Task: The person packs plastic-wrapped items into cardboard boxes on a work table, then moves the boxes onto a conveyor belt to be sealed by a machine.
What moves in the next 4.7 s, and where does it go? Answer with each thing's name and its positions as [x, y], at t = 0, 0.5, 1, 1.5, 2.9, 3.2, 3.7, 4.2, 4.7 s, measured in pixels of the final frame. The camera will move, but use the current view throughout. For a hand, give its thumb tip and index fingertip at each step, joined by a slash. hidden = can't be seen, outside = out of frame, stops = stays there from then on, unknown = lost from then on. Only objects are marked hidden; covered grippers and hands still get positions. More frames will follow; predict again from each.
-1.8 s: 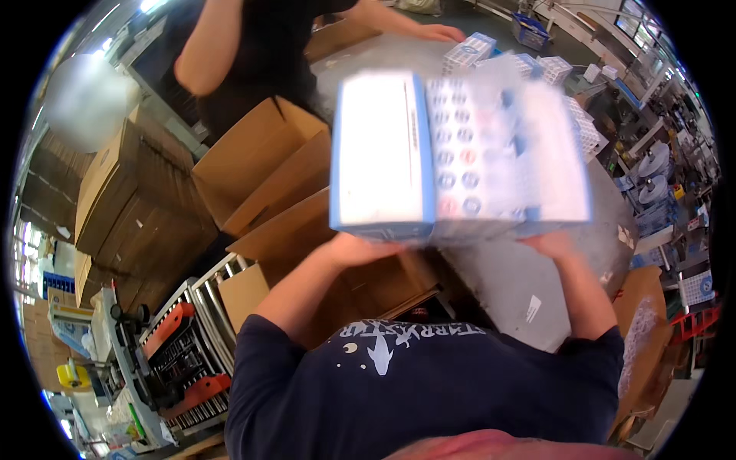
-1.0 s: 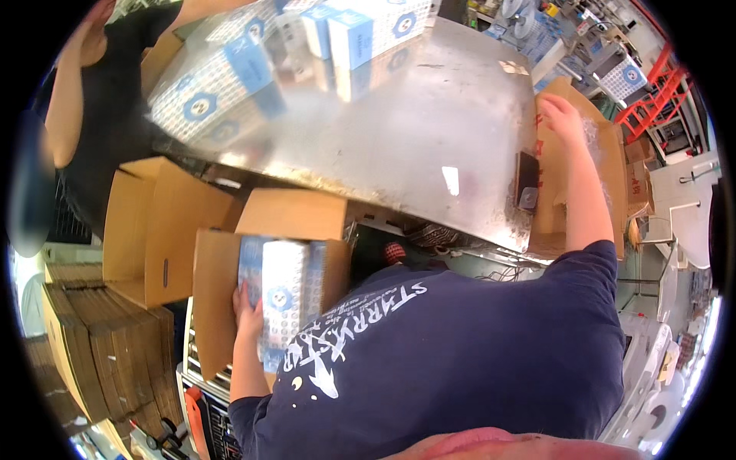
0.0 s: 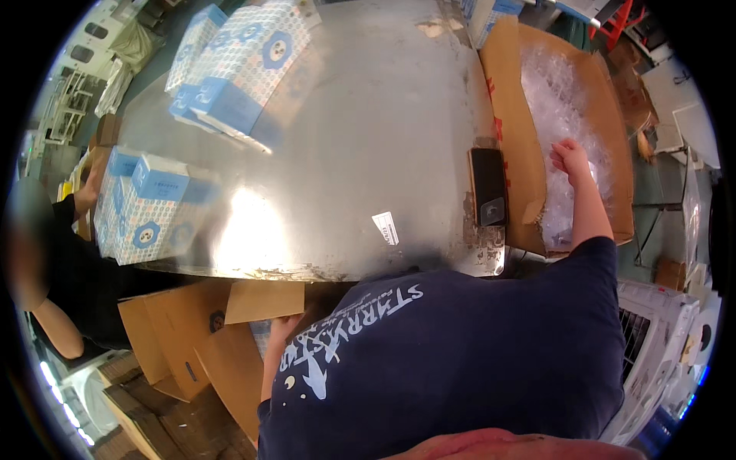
clear plastic pieces: hidden [346, 171] [235, 363] [245, 355] hidden hidden hidden hidden hidden
bunch of blue and white product boxes: [247, 63] [247, 63] [247, 63] [247, 63] [182, 164] [174, 168] [222, 190] [213, 197] [225, 136]
left hand: [298, 317]/[294, 307] [258, 317]/[236, 289] [218, 367]/[215, 355] [234, 372]/[236, 359] [161, 207]/[140, 184] [163, 206]/[138, 185] [219, 258]/[181, 227] [211, 247]/[174, 229] [208, 188]/[174, 176]
right hand: [552, 143]/[554, 146] [378, 197]/[375, 197] [248, 361]/[241, 362] [245, 353]/[242, 353] [453, 103]/[451, 90] [306, 89]/[300, 77] [441, 126]/[430, 112] [465, 104]/[477, 102] [233, 110]/[234, 81]

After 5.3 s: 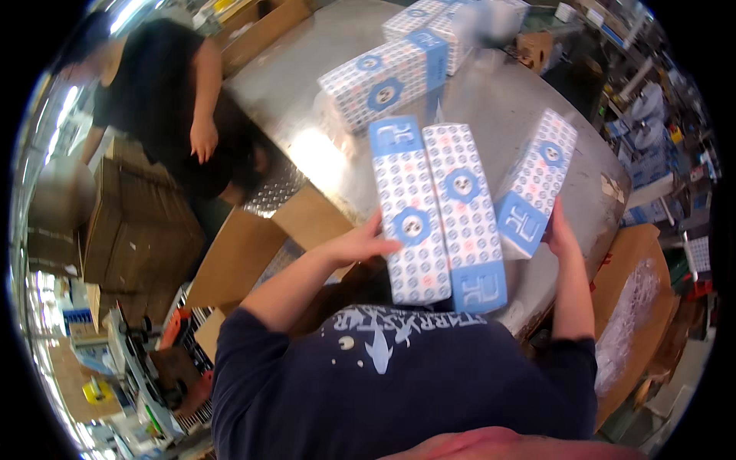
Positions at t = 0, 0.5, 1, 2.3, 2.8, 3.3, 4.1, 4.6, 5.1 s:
brown cardboard carton: [259, 253] [259, 253] [259, 253] [262, 305] [262, 302] [247, 294] [172, 341] [169, 362] hidden
bunch of blue and white product boxes: [460, 207] [359, 168] [246, 306] [257, 310] [257, 310] hidden hidden hidden hidden
left hand: [396, 246]/[395, 213] [288, 241]/[286, 183] [232, 283]/[227, 262] [280, 404]/[268, 369] [264, 327]/[235, 319] [203, 307]/[194, 304] [169, 347]/[159, 348] [201, 358]/[186, 358] [340, 425]/[321, 430]
right hand: [539, 207]/[525, 213] [497, 143]/[477, 127] [368, 227]/[376, 206] [293, 220]/[292, 221] [228, 257]/[231, 242] [259, 272]/[268, 254] [171, 319]/[170, 307] [336, 335]/[341, 331] [330, 326]/[329, 320]

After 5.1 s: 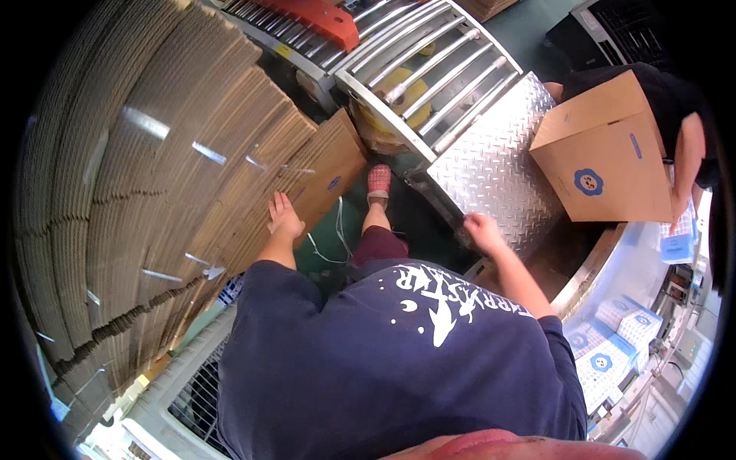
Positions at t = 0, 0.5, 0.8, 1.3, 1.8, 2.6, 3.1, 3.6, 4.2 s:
brown cardboard carton: [322, 172] [322, 172] [320, 182] [333, 193] [556, 191] [574, 217] [555, 216] [536, 190] [553, 141]
left hand: [301, 223]/[282, 194] [287, 230]/[295, 205] [304, 227]/[292, 202] [296, 234]/[282, 226] [623, 243]/[642, 203] [614, 106]/[628, 69] [578, 256]/[573, 210] [515, 141]/[528, 100] [543, 51]/[554, 41]
right hand: [466, 224]/[466, 217] [480, 268]/[481, 262] [457, 278]/[457, 270] [482, 268]/[483, 259] [626, 318]/[686, 305] [619, 303]/[622, 272] [579, 252]/[586, 223] [571, 243]/[594, 216] [613, 235]/[605, 213]

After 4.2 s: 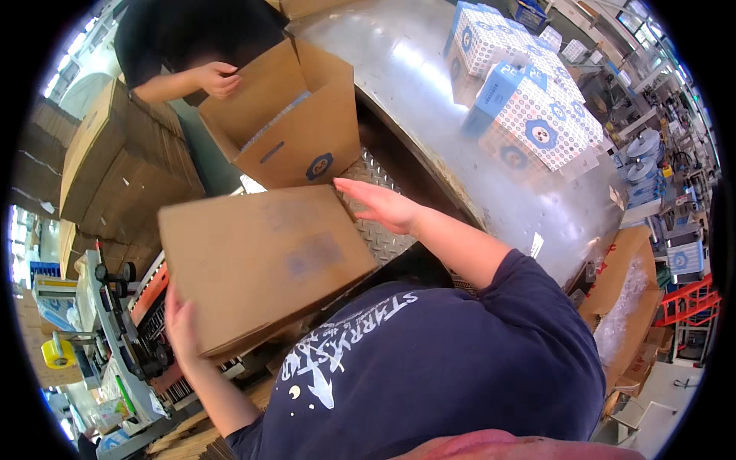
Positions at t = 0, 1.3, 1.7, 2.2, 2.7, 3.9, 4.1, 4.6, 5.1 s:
brown cardboard carton: [267, 264] [368, 218] [365, 203] stops
bunch of blue and white product boxes: [538, 115] [536, 125] [548, 122] [526, 153] [500, 100] [379, 213] stops
left hand: [193, 303]/[183, 273] [353, 205]/[335, 196] [523, 131]/[511, 129] [489, 149]/[482, 135] [426, 160]/[421, 127] [392, 251]/[384, 228] [391, 247]/[383, 228] [386, 242]/[381, 231] [356, 262]/[354, 252]
right hand: [350, 188]/[337, 179] [580, 121]/[587, 98] [576, 127]/[580, 111] [570, 170]/[558, 164] [539, 185]/[536, 167] [587, 262]/[609, 260] [594, 262]/[596, 267] [595, 258]/[597, 261] [589, 254]/[596, 259]

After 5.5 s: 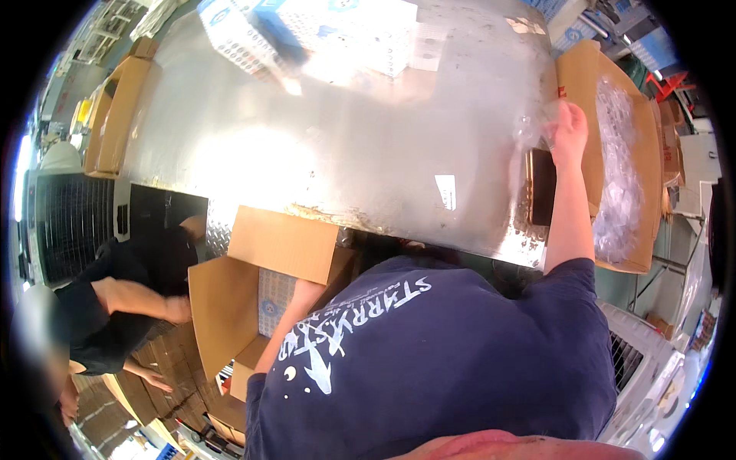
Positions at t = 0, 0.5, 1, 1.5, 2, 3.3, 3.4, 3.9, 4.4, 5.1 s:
brown cardboard carton: [262, 293] [260, 289] [251, 280] [260, 295] [246, 297] [295, 286] [295, 286] [295, 286] [285, 304] [273, 298]
clear plastic piece: [547, 129] [526, 139] [325, 142] hidden hidden hidden hidden hidden hidden hidden
bunch of blue and white product boxes: [339, 29] [339, 29] [339, 29] [339, 29] [325, 23] [233, 393] [255, 376] [244, 406] [201, 437] [201, 437]
left hand: [332, 272]/[326, 258] [314, 279]/[314, 272] [341, 228]/[323, 212] [339, 248]/[333, 236] [313, 257]/[312, 252] [197, 335]/[195, 321] [234, 318]/[218, 308] [303, 368]/[268, 341] [254, 396]/[242, 383] [280, 354]/[240, 353]
right hand: [562, 105]/[559, 106] [524, 129]/[533, 128] [328, 136]/[330, 124] [261, 88]/[253, 79] outside [366, 276]/[340, 262] [319, 210]/[309, 188] [293, 294]/[284, 273] [284, 260]/[266, 242] [188, 291]/[185, 279]

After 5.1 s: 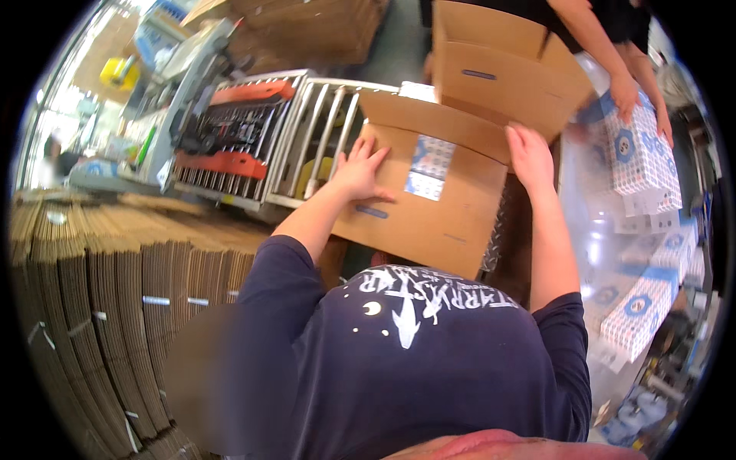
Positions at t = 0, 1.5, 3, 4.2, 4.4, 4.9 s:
brown cardboard carton: [425, 184] [261, 111] hidden hidden hidden hidden
brown cardboard carton: hidden hidden [296, 284] [359, 336] [392, 325] [411, 192]
left hand: [385, 202]/[381, 147] [267, 121]/[252, 107] [311, 319]/[302, 302] [285, 320]/[290, 310] [378, 316]/[385, 305] [334, 104]/[324, 48]
right hand: [506, 136]/[513, 131] [272, 87]/[274, 80] [443, 289]/[444, 281] [533, 332]/[496, 296] [482, 417]/[460, 315] [551, 249]/[546, 212]

